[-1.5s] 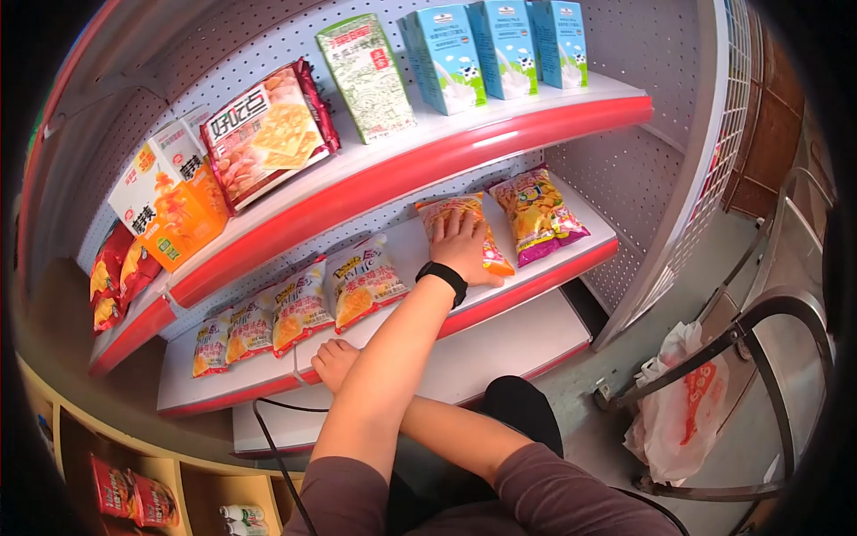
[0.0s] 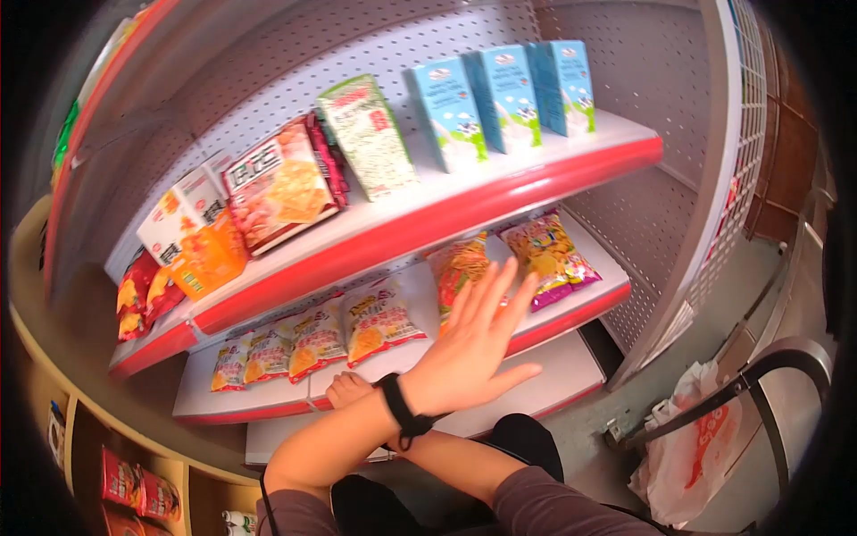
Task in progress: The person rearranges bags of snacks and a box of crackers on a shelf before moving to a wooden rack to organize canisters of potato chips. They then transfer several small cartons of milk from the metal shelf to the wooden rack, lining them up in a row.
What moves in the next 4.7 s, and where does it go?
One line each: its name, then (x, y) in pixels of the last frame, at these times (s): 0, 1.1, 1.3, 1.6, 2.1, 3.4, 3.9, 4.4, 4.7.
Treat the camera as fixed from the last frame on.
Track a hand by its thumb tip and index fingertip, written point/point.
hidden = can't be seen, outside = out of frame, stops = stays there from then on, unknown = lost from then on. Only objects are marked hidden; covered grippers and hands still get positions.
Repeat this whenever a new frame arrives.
dark red cracker pack: (281, 185) (281, 185) (281, 185) (281, 185) (281, 185) (285, 186) (253, 209) (246, 449) (257, 474)
left hand: (536, 366)/(529, 275) (334, 440)/(303, 406) (310, 415)/(286, 388) (263, 372)/(237, 344) (210, 318)/(185, 292) (266, 221)/(248, 155) (220, 248)/(205, 191) (242, 481)/(225, 468) (257, 500)/(253, 498)
right hand: (339, 406)/(339, 389) (335, 409)/(329, 389) (335, 410)/(328, 390) (336, 411)/(331, 390) (335, 408)/(330, 389) (337, 409)/(332, 390) (338, 408)/(332, 390) (338, 409)/(330, 388) (299, 399)/(294, 388)

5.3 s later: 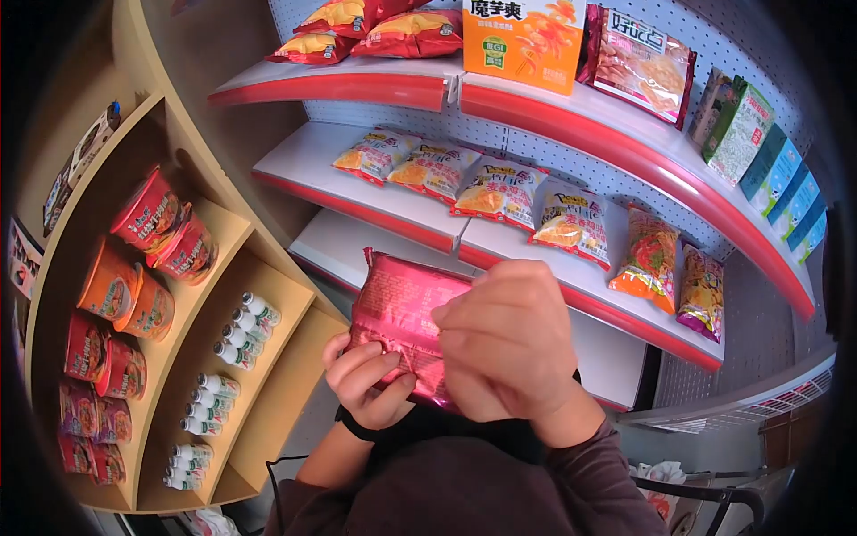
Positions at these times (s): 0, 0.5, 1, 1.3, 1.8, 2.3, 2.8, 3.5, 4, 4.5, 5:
dark red cracker pack: (412, 326) (386, 304) (354, 284) (465, 300) (453, 305) (454, 306) (461, 307) (415, 302) (390, 280) (420, 264) (430, 312)
left hand: (415, 370)/(412, 380) (428, 389)/(416, 402) (448, 389)/(440, 395) (444, 385)/(436, 388) (440, 380)/(431, 382) (439, 380)/(429, 380) (433, 381)/(420, 382) (418, 376)/(403, 376) (387, 308)/(353, 278) (391, 288)/(379, 260) (412, 309)/(374, 239)
right hand: (453, 340)/(446, 341) (405, 409)/(407, 380) (384, 441)/(414, 352) (354, 438)/(412, 337) (364, 436)/(407, 353) (370, 432)/(419, 361) (352, 450)/(408, 360) (365, 396)/(374, 366) (483, 250)/(492, 220) (447, 290)/(474, 237) (447, 326)/(479, 241)

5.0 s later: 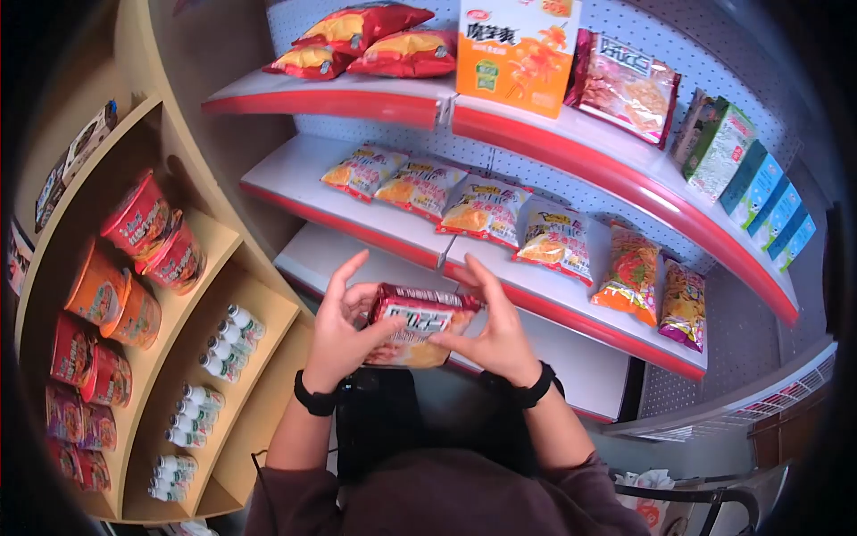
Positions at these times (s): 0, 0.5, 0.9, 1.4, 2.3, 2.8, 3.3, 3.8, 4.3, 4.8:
dark red cracker pack: (418, 327) (497, 299) (651, 86) (639, 94) stops
left hand: (401, 324)/(364, 254) (401, 341)/(371, 279) (388, 346)/(368, 300) (366, 347)/(346, 308) (355, 349)/(338, 313) (316, 352)/(298, 323) (346, 343)/(332, 315) (470, 322)/(474, 293) (544, 259)/(559, 241) (390, 197)/(405, 193)
right hand: (434, 341)/(466, 259) (516, 326)/(527, 262) (672, 83)/(672, 36) (643, 107)/(634, 40) (641, 129)/(635, 53) (607, 215)/(618, 129) (607, 193)/(615, 129) (602, 192)/(613, 131) (605, 197)/(609, 140) (613, 179)/(614, 129)

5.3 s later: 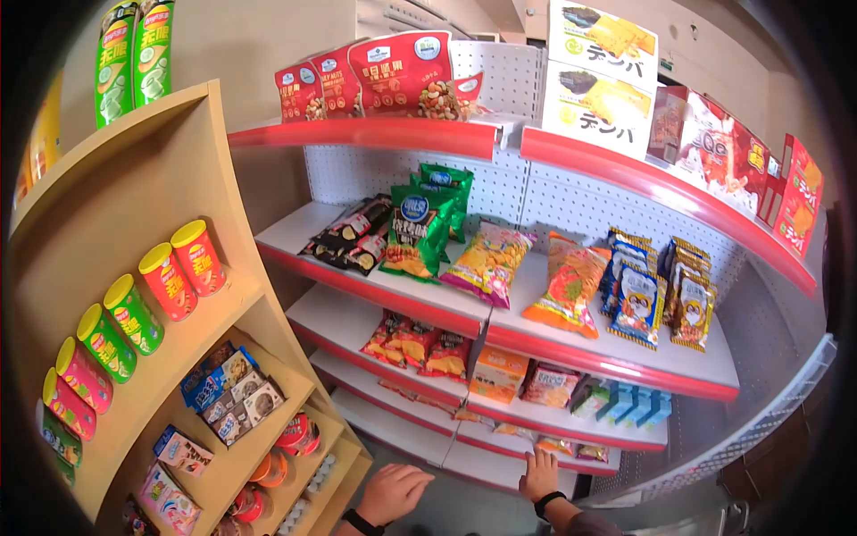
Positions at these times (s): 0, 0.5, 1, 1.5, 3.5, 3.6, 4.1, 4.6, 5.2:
left hand: (425, 483)/(428, 480) (391, 499)/(393, 497) (391, 518)/(395, 515) outside outside outside outside outside outside
right hand: (525, 474)/(528, 455) outside outside outside (583, 521)/(586, 517) (573, 520)/(576, 515) (511, 528)/(513, 522) (502, 527)/(506, 521) (502, 525)/(506, 520)

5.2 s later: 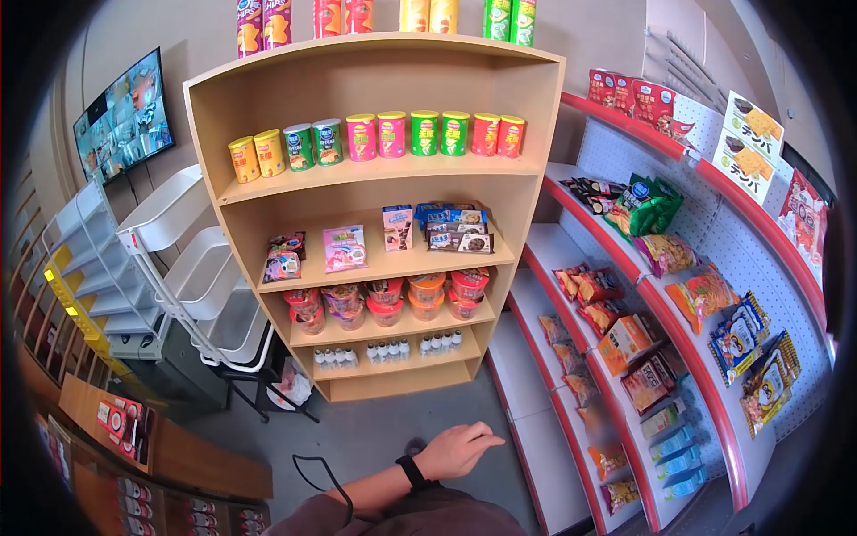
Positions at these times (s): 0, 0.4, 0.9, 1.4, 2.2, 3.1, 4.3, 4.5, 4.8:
short yellow chip canister: (244, 159) (244, 159) (244, 159) (244, 159) (244, 159) (244, 159) (243, 156) (232, 142) (181, 74)
short yellow chip canister: (269, 153) (269, 153) (269, 153) (269, 153) (269, 153) (269, 153) (269, 152) (261, 132) (233, 67)
left hand: (485, 448)/(502, 440) (499, 455)/(516, 450) (501, 458)/(517, 452) (497, 435)/(509, 425) (381, 330)/(390, 319) (267, 191)/(265, 177) (249, 160)/(228, 139) (238, 154)/(216, 125) (189, 78)/(172, 59)
right hand: (528, 452)/(532, 455) (529, 453)/(532, 455) (527, 451)/(531, 454) (524, 444)/(528, 448) (468, 355)/(471, 356) (374, 186)/(373, 175) (259, 154)/(264, 132) (256, 137)/(258, 110) (232, 62)/(235, 40)

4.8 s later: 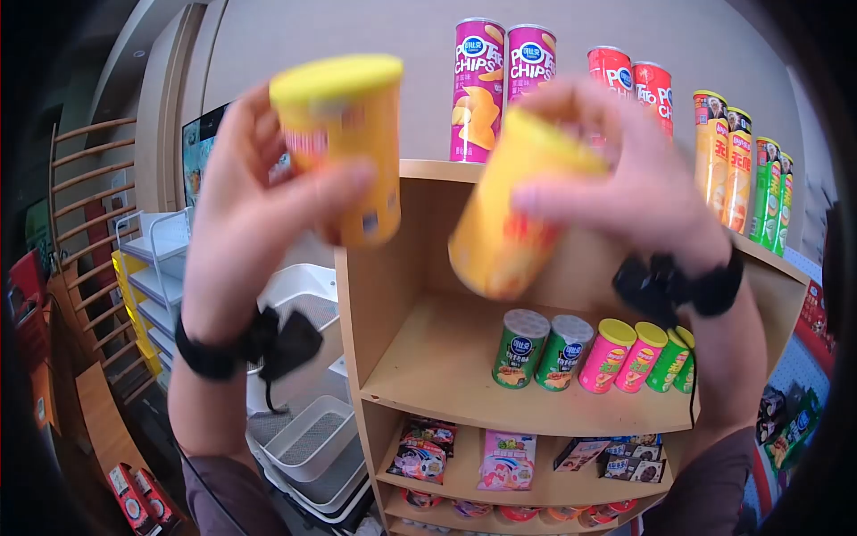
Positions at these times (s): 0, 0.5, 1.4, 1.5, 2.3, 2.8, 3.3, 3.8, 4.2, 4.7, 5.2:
short yellow chip canister: (344, 150) (399, 106) stops
short yellow chip canister: (520, 205) (468, 108) (474, 117) stops
green chip canister with clear lid: (520, 348) (520, 348) (520, 348) (520, 348) (540, 349) (566, 112) (562, 121) (555, 122) stops
green chip canister with clear lid: (564, 352) (564, 352) (564, 352) (564, 352) (571, 358) (648, 124) (611, 136) stops
pink chip canister with yellow lid: (607, 355) (607, 355) (607, 355) (607, 355) (607, 355) (607, 355) (607, 355) (607, 355) (607, 355) (607, 355) (625, 363)
left hand: (369, 175)/(320, 87) (423, 94)/(378, 72) (417, 140)/(392, 89) (471, 257)/(473, 214) (552, 366)/(548, 301) (601, 91)/(524, 21) (604, 147)/(526, 77) (599, 156)/(520, 103) (595, 154)/(519, 90) (625, 336)/(623, 282) (640, 376)/(642, 318)
right hand: (525, 191)/(518, 120) (451, 82)/(466, 77) (536, 140)/(561, 95) (568, 268)/(591, 243) (577, 372)/(570, 314) (656, 109)/(641, 60) (612, 153)/(616, 91) (610, 161)/(612, 90) (631, 137)/(640, 78) (659, 356)/(659, 307) (657, 377)/(664, 330)

